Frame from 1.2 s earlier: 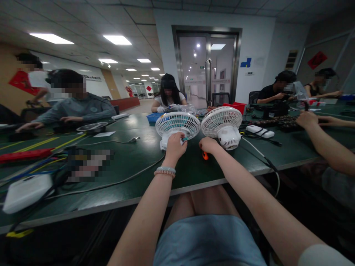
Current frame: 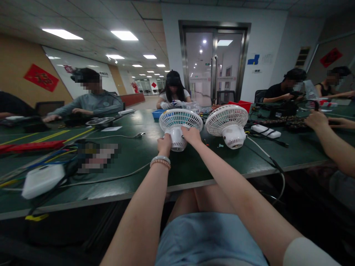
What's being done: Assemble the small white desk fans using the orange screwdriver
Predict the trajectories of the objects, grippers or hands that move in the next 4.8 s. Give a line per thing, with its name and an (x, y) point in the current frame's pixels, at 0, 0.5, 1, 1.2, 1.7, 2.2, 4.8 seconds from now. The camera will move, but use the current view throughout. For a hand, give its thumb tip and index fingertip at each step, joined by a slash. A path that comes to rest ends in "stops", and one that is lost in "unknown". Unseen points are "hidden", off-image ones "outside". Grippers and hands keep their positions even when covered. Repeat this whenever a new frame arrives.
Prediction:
right hand: (183, 127)/(187, 133) (181, 135)/(184, 137) (187, 145)/(187, 138) (186, 148)/(187, 139) (184, 149)/(183, 140) (186, 148)/(184, 145) (185, 137)/(181, 137)

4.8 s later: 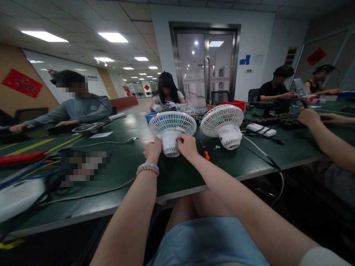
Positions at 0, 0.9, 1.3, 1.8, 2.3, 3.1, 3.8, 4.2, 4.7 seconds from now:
small teal knob: (217, 147) (217, 147) (217, 147) (217, 147) (217, 147) (217, 145) (214, 135) stops
left hand: (157, 138)/(154, 141) (205, 159)/(207, 156) (206, 156)/(207, 149) (219, 150)/(217, 141) (216, 149)/(217, 143) (217, 147)/(219, 145) (214, 137)/(217, 134) stops
right hand: (180, 140)/(176, 140) (223, 145)/(235, 129) (223, 143)/(234, 128) (225, 120)/(221, 118) (221, 129)/(220, 130) (221, 131)/(222, 134) (221, 131)/(222, 133) (221, 130)/(222, 133) (219, 137)/(214, 134)

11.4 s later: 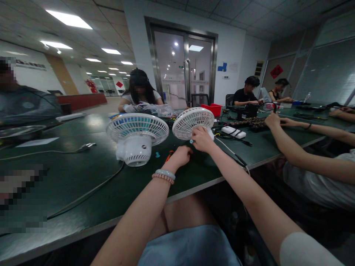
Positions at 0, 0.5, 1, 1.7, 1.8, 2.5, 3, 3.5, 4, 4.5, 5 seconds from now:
left hand: (190, 155)/(195, 155) (188, 154)/(192, 154) (185, 149)/(189, 148) (183, 144)/(187, 143) (183, 143)/(187, 143) (188, 141)/(189, 141) (188, 142)/(190, 142) stops

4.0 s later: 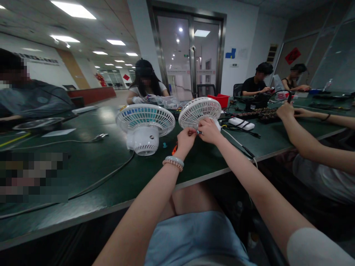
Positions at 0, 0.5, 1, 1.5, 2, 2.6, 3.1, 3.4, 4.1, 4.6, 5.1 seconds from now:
orange screwdriver: (175, 149) (175, 149) (175, 149) (175, 149) (175, 149) (175, 149) (175, 145) (175, 142) (175, 136) stops
left hand: (195, 134)/(195, 133) (195, 133)/(195, 133) (196, 133)/(197, 133) (196, 134)/(198, 134) (195, 134)/(197, 133) (195, 135)/(197, 135) (187, 137)/(187, 131) (181, 145)/(178, 140) (174, 140)/(177, 135) stops

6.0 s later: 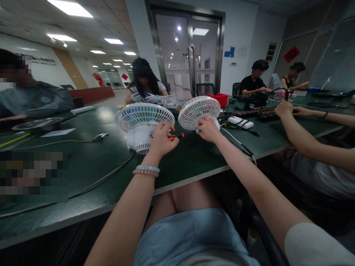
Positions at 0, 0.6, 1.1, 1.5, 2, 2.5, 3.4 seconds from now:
orange screwdriver: (179, 136) (179, 134) (176, 132) (174, 130) (177, 127) (176, 129) (175, 129)
left hand: (176, 138)/(176, 132) (175, 131)/(169, 130) (167, 130)/(164, 126) (163, 124)/(166, 126) (165, 126)/(167, 125) (164, 124)/(165, 126) (164, 128)/(170, 123)

